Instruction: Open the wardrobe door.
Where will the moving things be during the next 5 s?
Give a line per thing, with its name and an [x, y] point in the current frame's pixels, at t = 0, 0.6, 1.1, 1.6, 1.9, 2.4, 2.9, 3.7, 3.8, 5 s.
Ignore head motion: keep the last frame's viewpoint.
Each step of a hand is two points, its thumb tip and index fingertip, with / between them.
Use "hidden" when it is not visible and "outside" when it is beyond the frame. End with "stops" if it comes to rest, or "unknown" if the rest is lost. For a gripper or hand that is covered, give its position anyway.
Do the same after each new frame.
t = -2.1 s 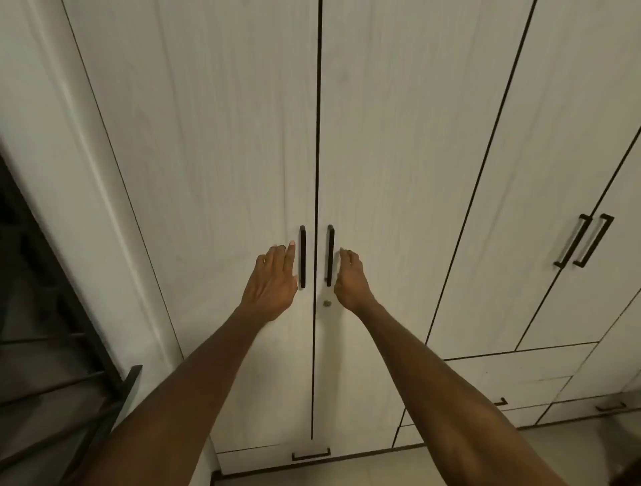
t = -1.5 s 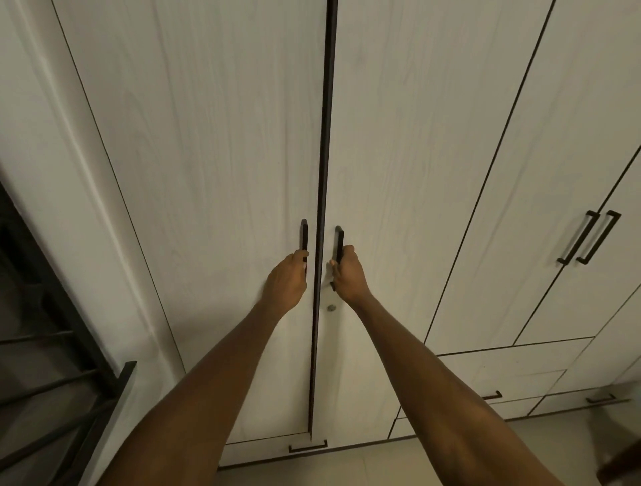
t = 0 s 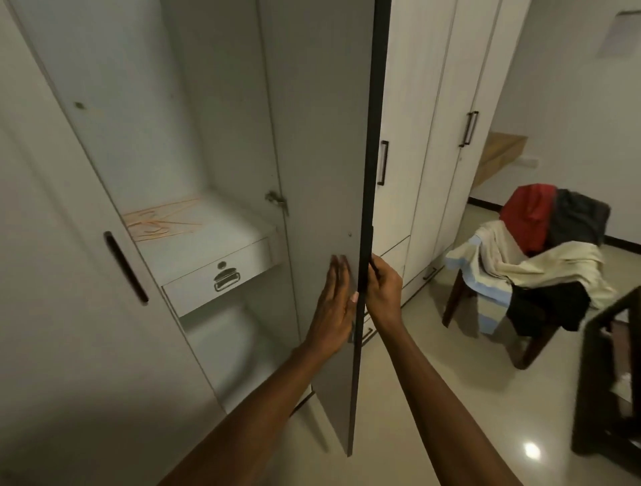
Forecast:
right wardrobe door: [325, 190] [356, 169] [359, 168] [357, 173] [352, 190] stops
left wardrobe door: [70, 311] [70, 311] [70, 311] [70, 311] [70, 311] [70, 311] outside outside outside outside
left hand: [359, 290]/[344, 258] [406, 265]/[386, 236] [411, 253]/[392, 228] [411, 255]/[392, 228] [389, 270]/[368, 243] [220, 323]/[193, 313] [137, 265]/[121, 266] [127, 283]/[135, 289] [126, 290]/[133, 297] outside
right hand: [367, 263]/[358, 254] [409, 234]/[398, 230] [414, 223]/[404, 218] [415, 223]/[403, 222] [430, 262]/[418, 263] [321, 331]/[314, 335] [165, 277]/[155, 279] [150, 279]/[134, 295] [146, 280]/[128, 299] outside

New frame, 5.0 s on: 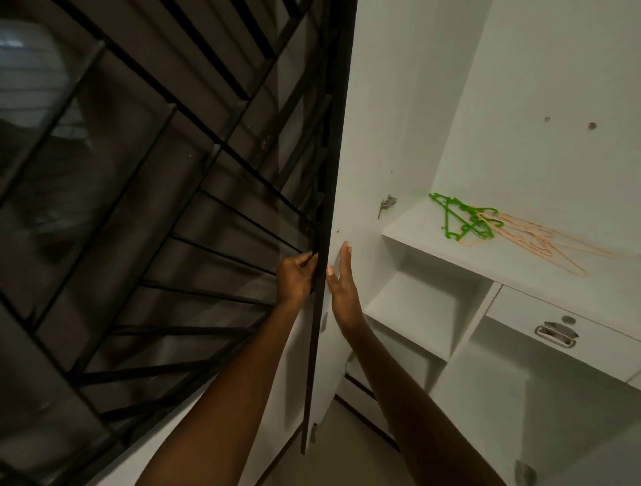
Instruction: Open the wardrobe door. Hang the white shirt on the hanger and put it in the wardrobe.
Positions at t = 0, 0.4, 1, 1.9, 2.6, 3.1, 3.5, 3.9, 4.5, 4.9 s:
left wardrobe door: [361, 180] [340, 166] [339, 162] [439, 416] stops
left hand: [315, 257]/[318, 255] [288, 245]/[292, 242] [282, 252]/[288, 249] [320, 330]/[313, 332] outside/[559, 447] outside unknown
right hand: [326, 265]/[345, 245] [293, 252]/[318, 232] [287, 251]/[311, 231] [357, 301]/[371, 287] outside outside unknown

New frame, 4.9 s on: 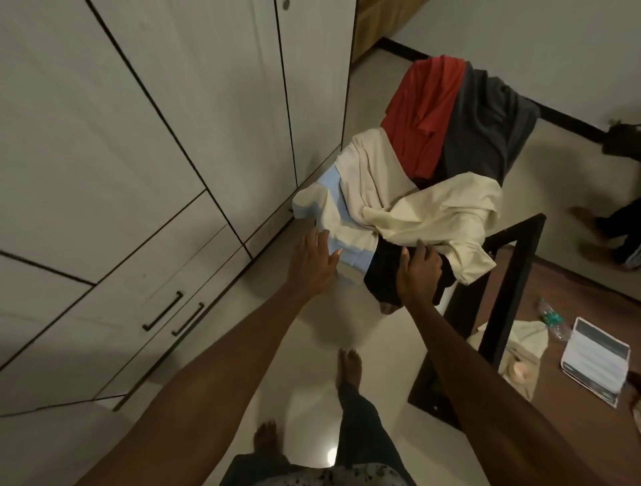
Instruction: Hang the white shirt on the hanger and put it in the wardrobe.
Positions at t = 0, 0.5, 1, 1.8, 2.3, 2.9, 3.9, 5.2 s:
cream white shirt: [446, 212] [445, 206] [448, 212] [475, 220] [385, 216] [270, 232] outside outside
left hand: [338, 249]/[325, 238] [389, 214]/[375, 210] [400, 227]/[387, 227] [446, 226]/[424, 213] [369, 193]/[367, 194] [228, 214]/[227, 217] outside unknown
right hand: [406, 252]/[419, 248] [443, 223]/[462, 214] [475, 231]/[471, 234] [457, 184]/[450, 187] [401, 215]/[408, 196] [294, 244]/[299, 241] outside unknown

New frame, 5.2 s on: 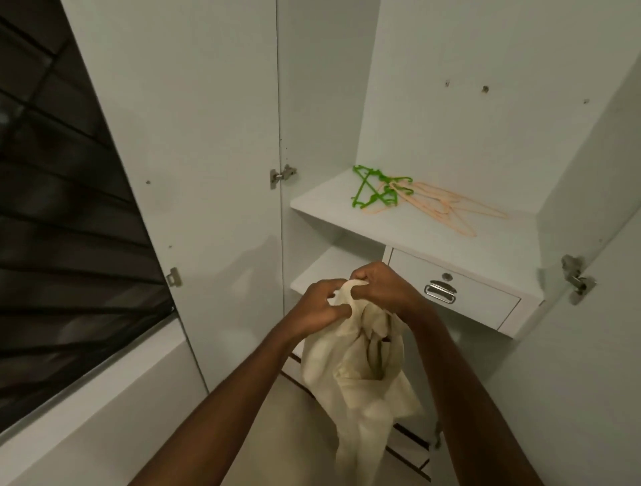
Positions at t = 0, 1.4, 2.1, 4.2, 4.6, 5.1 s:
cream white shirt: [356, 366] [410, 202] [403, 237] stops
green plastic hanger: [381, 183] [381, 183] [381, 183] [418, 163] [449, 177] [470, 173]
left hand: [348, 310]/[357, 288] [404, 140]/[400, 154] [407, 195]/[414, 185] [393, 172]/[402, 175] [426, 161]/[429, 165] [443, 157]/[445, 165]
right hand: [352, 293]/[350, 297] [498, 175]/[492, 180] [462, 228]/[470, 236] [412, 187]/[427, 183] [439, 194]/[447, 193] [508, 129]/[482, 144]

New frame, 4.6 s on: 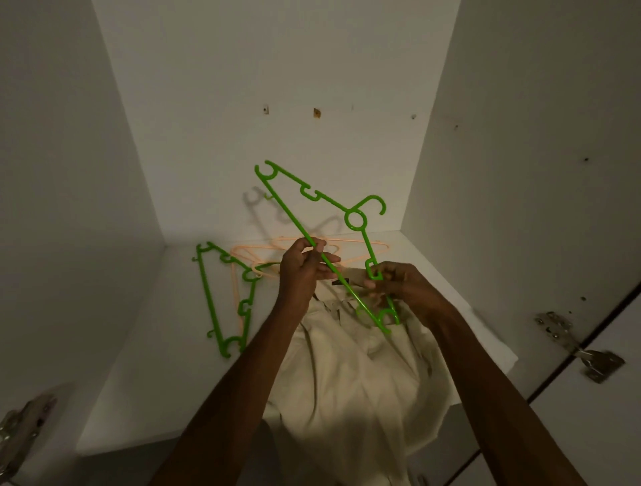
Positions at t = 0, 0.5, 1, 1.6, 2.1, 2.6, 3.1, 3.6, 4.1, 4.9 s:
cream white shirt: [351, 381] [351, 381] [360, 365] [350, 349] [353, 333] [359, 339] [365, 326] [364, 330] [358, 321] [360, 344]
green plastic hanger: [333, 238] [360, 227] [349, 185] [344, 212] [355, 232] [361, 232] [370, 224] [372, 231] [365, 232] [360, 248]
left hand: [319, 244]/[322, 247] [344, 235]/[345, 240] [340, 283]/[310, 278] [311, 254]/[309, 259] [313, 218]/[318, 227] [314, 207]/[336, 221] [297, 172]/[337, 208] [301, 189]/[330, 219] [292, 186]/[324, 219] [297, 255]/[303, 251]
right hand: [366, 290]/[367, 279] [413, 178]/[384, 202] [389, 166]/[373, 182] [375, 195]/[370, 209] [379, 215]/[380, 227] [389, 221]/[389, 209] [396, 212]/[396, 209] [396, 217]/[397, 217] [388, 217]/[394, 220] [375, 229]/[379, 228]

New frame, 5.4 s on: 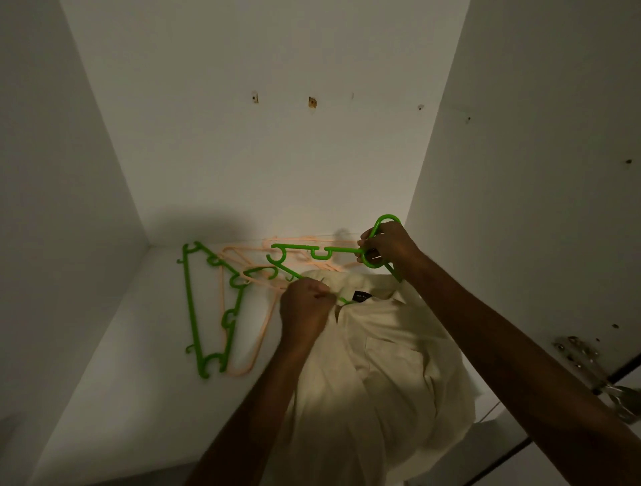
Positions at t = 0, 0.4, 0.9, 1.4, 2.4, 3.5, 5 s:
cream white shirt: [366, 381] [371, 385] [368, 383] [354, 391] [356, 397] [349, 375] [352, 365]
green plastic hanger: [351, 267] [349, 280] [351, 282] [351, 282] [351, 282] [336, 280] [347, 284]
left hand: [330, 297]/[327, 291] [355, 321]/[351, 309] [353, 323]/[349, 316] [350, 323]/[342, 318] [358, 322]/[356, 319] [298, 257]/[305, 264] [281, 256]/[272, 251]
right hand: [365, 247]/[365, 243] [380, 273]/[375, 271] [403, 309]/[401, 305] [357, 330]/[364, 317] [372, 323]/[368, 315] [377, 273]/[382, 266] [379, 246]/[377, 252]

